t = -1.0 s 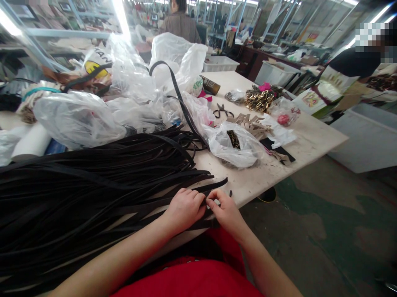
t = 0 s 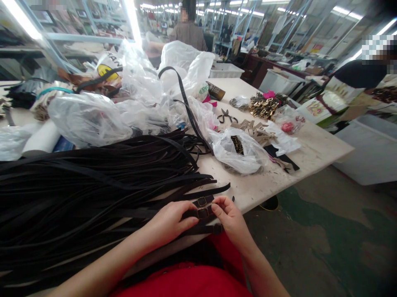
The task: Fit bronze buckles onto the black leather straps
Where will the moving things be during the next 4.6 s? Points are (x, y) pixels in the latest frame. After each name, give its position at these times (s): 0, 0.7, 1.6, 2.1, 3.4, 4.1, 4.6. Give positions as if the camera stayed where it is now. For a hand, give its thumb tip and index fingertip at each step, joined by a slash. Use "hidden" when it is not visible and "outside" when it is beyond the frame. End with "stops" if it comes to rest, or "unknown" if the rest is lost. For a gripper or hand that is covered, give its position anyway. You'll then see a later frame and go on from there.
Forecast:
black leather strap with bronze buckle: (216, 229) (199, 213) (199, 217) (200, 217) (193, 231) (194, 232) (200, 237)
left hand: (195, 221)/(198, 214) (192, 221)/(194, 224) (191, 222)/(191, 218) (191, 222)/(189, 225) (187, 225)/(190, 226) (187, 227)/(195, 228) (191, 236)/(193, 238)
right hand: (213, 205)/(214, 205) (202, 212)/(197, 211) (198, 220)/(196, 216) (197, 222)/(197, 217) (195, 231)/(192, 227) (198, 232)/(197, 235) (197, 231)/(198, 234)

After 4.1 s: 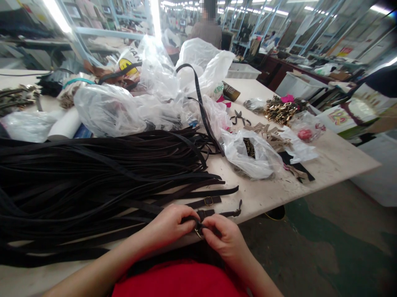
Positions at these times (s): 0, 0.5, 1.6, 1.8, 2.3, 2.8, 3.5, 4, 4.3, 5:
black leather strap with bronze buckle: (199, 229) (205, 234) (203, 222) (203, 220) (206, 216) (206, 216) (203, 215) (203, 225) (207, 226) (206, 230)
left hand: (194, 223)/(201, 225) (198, 232)/(200, 235) (193, 225)/(194, 220) (191, 223)/(196, 218) (194, 219)/(197, 216) (194, 218)/(194, 218) (192, 221)/(199, 213) (191, 225)/(197, 222) (198, 229)/(201, 228) (193, 216)/(192, 215)
right hand: (205, 230)/(203, 233) (204, 228)/(205, 232) (199, 229)/(197, 218) (197, 227)/(200, 217) (201, 219)/(198, 213) (201, 222)/(203, 210) (202, 224)/(201, 209) (198, 232)/(199, 218) (206, 238)/(214, 234) (221, 230)/(220, 232)

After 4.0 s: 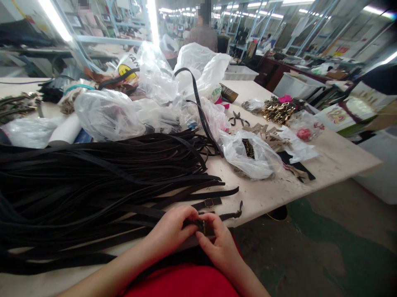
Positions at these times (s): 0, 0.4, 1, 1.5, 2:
black leather strap with bronze buckle: (203, 227) (208, 229) (207, 232) (223, 233) hidden
black leather strap with bronze buckle: (204, 216) (204, 216) (204, 216) (206, 216) (212, 217)
left hand: (192, 228)/(197, 224) (199, 231)/(201, 231) (194, 219)/(193, 217) (203, 219)/(200, 214) (206, 214)/(204, 216)
right hand: (199, 234)/(200, 220) (207, 240)/(215, 236) (222, 232)/(221, 234) (234, 213)/(231, 207) (216, 215)/(217, 220)

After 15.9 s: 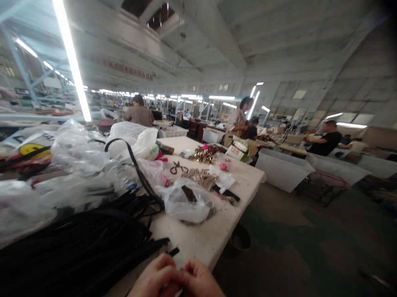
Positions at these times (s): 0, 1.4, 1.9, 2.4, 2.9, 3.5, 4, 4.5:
black leather strap with bronze buckle: (179, 285) (170, 269) (169, 261) (162, 286) outside stops
brown strap with metal buckle: hidden hidden (389, 232) (389, 232) (256, 199) (204, 245) outside (110, 288)
left hand: (182, 278)/(181, 279) (164, 273)/(166, 273) unknown
right hand: (181, 266)/(181, 272) (169, 273)/(171, 278) (177, 267)/(176, 257) (283, 255)/(280, 243) (284, 213)/(281, 202) (207, 260)/(209, 249) outside/(144, 274) (125, 289)/(129, 282)

